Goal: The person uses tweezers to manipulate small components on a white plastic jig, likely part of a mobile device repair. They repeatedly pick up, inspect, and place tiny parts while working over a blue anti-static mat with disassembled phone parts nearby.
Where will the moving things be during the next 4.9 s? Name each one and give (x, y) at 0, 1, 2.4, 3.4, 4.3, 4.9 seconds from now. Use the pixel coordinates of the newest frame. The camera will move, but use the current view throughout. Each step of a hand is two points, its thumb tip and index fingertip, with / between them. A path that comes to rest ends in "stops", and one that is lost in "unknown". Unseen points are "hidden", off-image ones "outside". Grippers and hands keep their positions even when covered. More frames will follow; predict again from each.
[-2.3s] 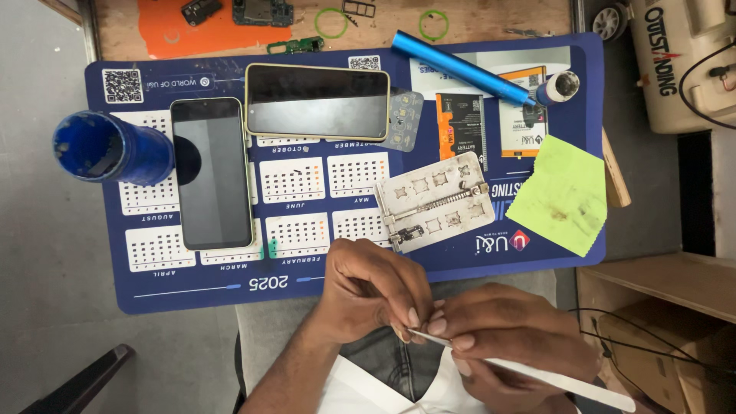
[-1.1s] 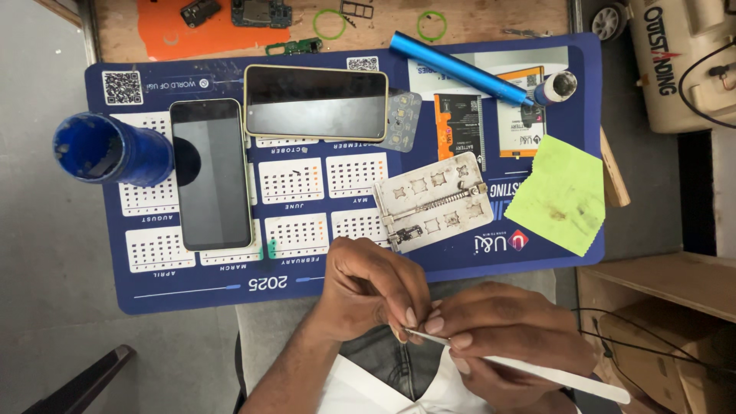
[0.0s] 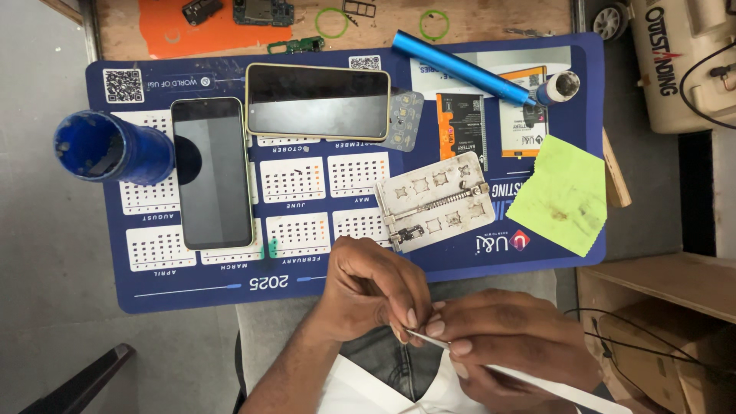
silver metal tweezers: (520, 375) (510, 366) (511, 344) (541, 326) (539, 336) (538, 342)
tiny metal connector: (406, 330) hidden (404, 336) (428, 309) (420, 305) (426, 309)
left hand: (411, 315)/(406, 313) (411, 323)/(401, 314) (406, 326)/(404, 317) (432, 310)/(423, 295) (426, 307)/(411, 301) (428, 310)/(417, 305)
right hand: (443, 363)/(460, 348) (433, 356)/(452, 348) (439, 351)/(453, 338) (466, 289)/(486, 283) (484, 325)/(492, 310) (481, 326)/(493, 312)

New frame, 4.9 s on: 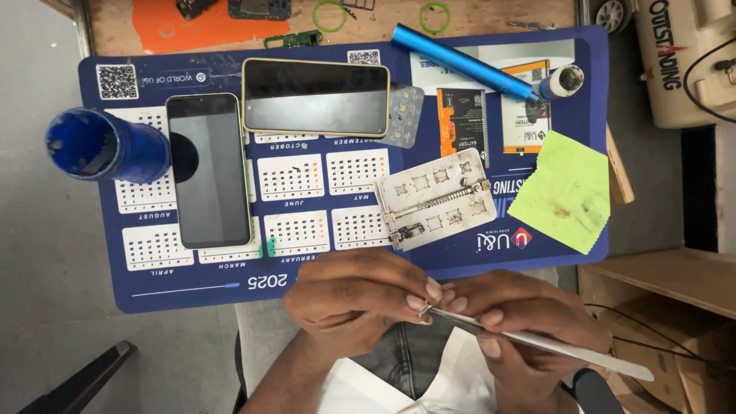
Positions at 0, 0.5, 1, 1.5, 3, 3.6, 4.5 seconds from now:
silver metal tweezers: (539, 342) (537, 342) (533, 345) (532, 345) (552, 326) (545, 318) (539, 327)
left hand: (426, 310)/(415, 304) (427, 306)/(415, 303) (424, 300)/(415, 297) (421, 289)/(413, 291) (426, 289)/(423, 289) (424, 295)/(420, 303) (423, 294)/(417, 305)
right hand: (481, 325)/(493, 311) (470, 324)/(487, 311) (455, 319)/(474, 315) (454, 314)/(472, 312) (483, 317)/(491, 313) (484, 312)/(489, 308) (471, 312)/(482, 306)

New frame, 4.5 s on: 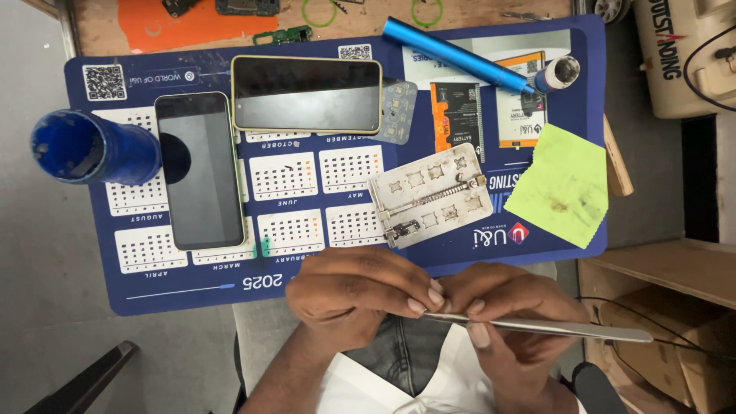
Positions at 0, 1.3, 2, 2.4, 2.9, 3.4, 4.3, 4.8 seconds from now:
silver metal tweezers: (537, 327) (536, 327) (530, 322) (535, 329) (530, 330) (530, 336) (527, 342) (527, 327)
left hand: (420, 294)/(413, 306) (423, 302)/(413, 310) (422, 301)/(411, 318) (421, 305)/(410, 322) (415, 295)/(409, 312) (418, 314)/(403, 320) (410, 305)/(397, 320) (413, 301)/(398, 325)
right hand: (469, 312)/(480, 305) (469, 316)/(479, 310) (471, 327)/(473, 323) (474, 323)/(476, 317) (455, 323)/(462, 317) (457, 329)/(464, 328) (443, 334)/(451, 327) (454, 337)/(459, 336)

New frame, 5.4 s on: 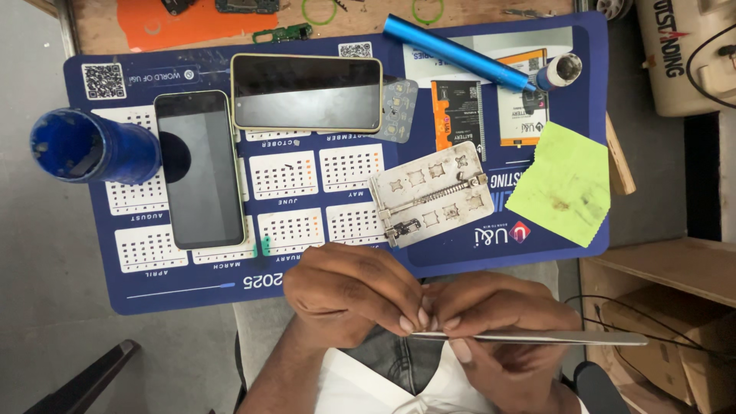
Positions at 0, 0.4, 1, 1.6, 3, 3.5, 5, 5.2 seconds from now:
silver metal tweezers: (529, 337) (522, 334) (524, 341) (528, 350) (467, 250) (489, 234) (532, 260) (529, 263)
left hand: (415, 301)/(400, 324) (414, 304)/(398, 327) (411, 332)/(394, 343) (412, 327)/(396, 345) (428, 247)/(422, 238) (431, 245)/(435, 235) (419, 247)/(427, 232) (418, 244)/(425, 231)
right hand: (443, 332)/(452, 328) (444, 346)/(450, 344) (442, 350)/(453, 349) (428, 345)/(445, 345) (432, 240)/(439, 225) (449, 240)/(451, 230) (474, 251)/(484, 242) (470, 254)/(481, 248)

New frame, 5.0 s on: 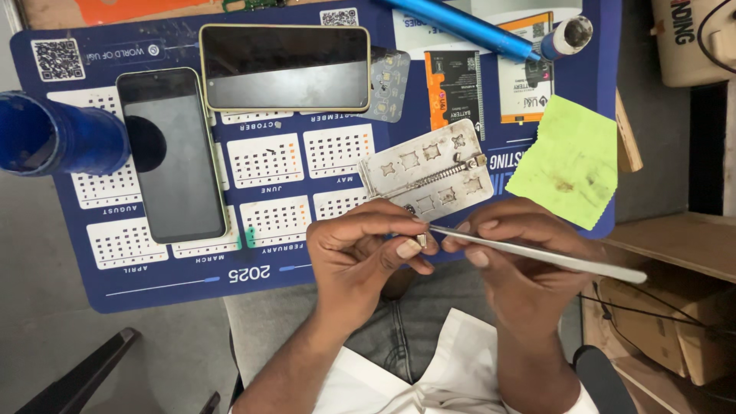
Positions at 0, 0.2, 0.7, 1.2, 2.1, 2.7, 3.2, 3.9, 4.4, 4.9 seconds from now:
silver metal tweezers: (536, 254) (533, 257) (534, 257) (538, 260) (532, 296) (525, 329) (522, 328) (522, 317) stops
tiny metal connector: (422, 240) (421, 240) (424, 241) (422, 242) (413, 272) (411, 271) stops
left hand: (412, 240)/(420, 223) (410, 237)/(418, 222) (415, 240)/(420, 224) (413, 240)/(420, 226) (413, 265)/(417, 260) (412, 266)/(412, 265) (411, 266)/(411, 263) (409, 263)/(413, 262) (407, 262)/(411, 265) (405, 264)/(412, 259)
right hand: (472, 244)/(484, 234) (467, 248)/(480, 240) (461, 245)/(477, 239) (466, 247)/(483, 240) (448, 283)/(472, 274) (441, 295)/(462, 286) (444, 293)/(467, 288) (448, 286)/(465, 280) (443, 288)/(465, 284) (442, 283)/(463, 282)

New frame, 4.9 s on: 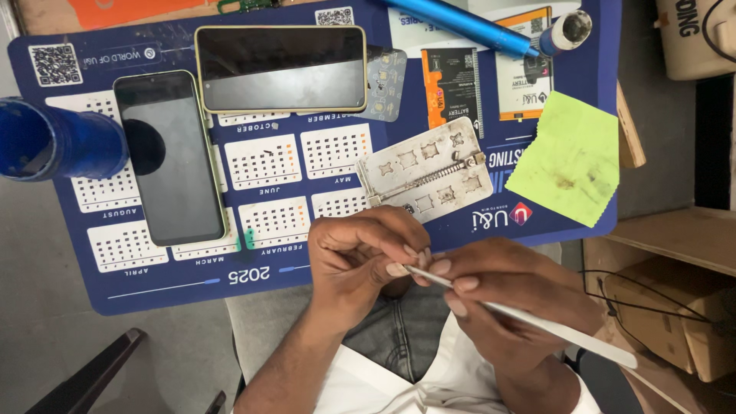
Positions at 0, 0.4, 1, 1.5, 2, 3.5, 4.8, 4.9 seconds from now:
silver metal tweezers: (520, 315) (525, 311) (543, 294) (564, 289) (550, 293) (547, 295) (548, 304) (548, 303)
tiny metal connector: (406, 267) (409, 262) (415, 267) (410, 246) (414, 245) (424, 265) stops
left hand: (404, 263)/(411, 258) (407, 255)/(410, 250) (412, 259)/(415, 254) (407, 243)/(407, 235) (411, 247)/(411, 225) (424, 270)/(418, 251) stops
right hand: (442, 283)/(464, 282) (451, 284)/(475, 275) (468, 262)/(489, 252) (491, 242)/(508, 239) (473, 261)/(487, 254) (465, 268)/(486, 251) (468, 280)/(492, 259) (466, 280)/(493, 258)

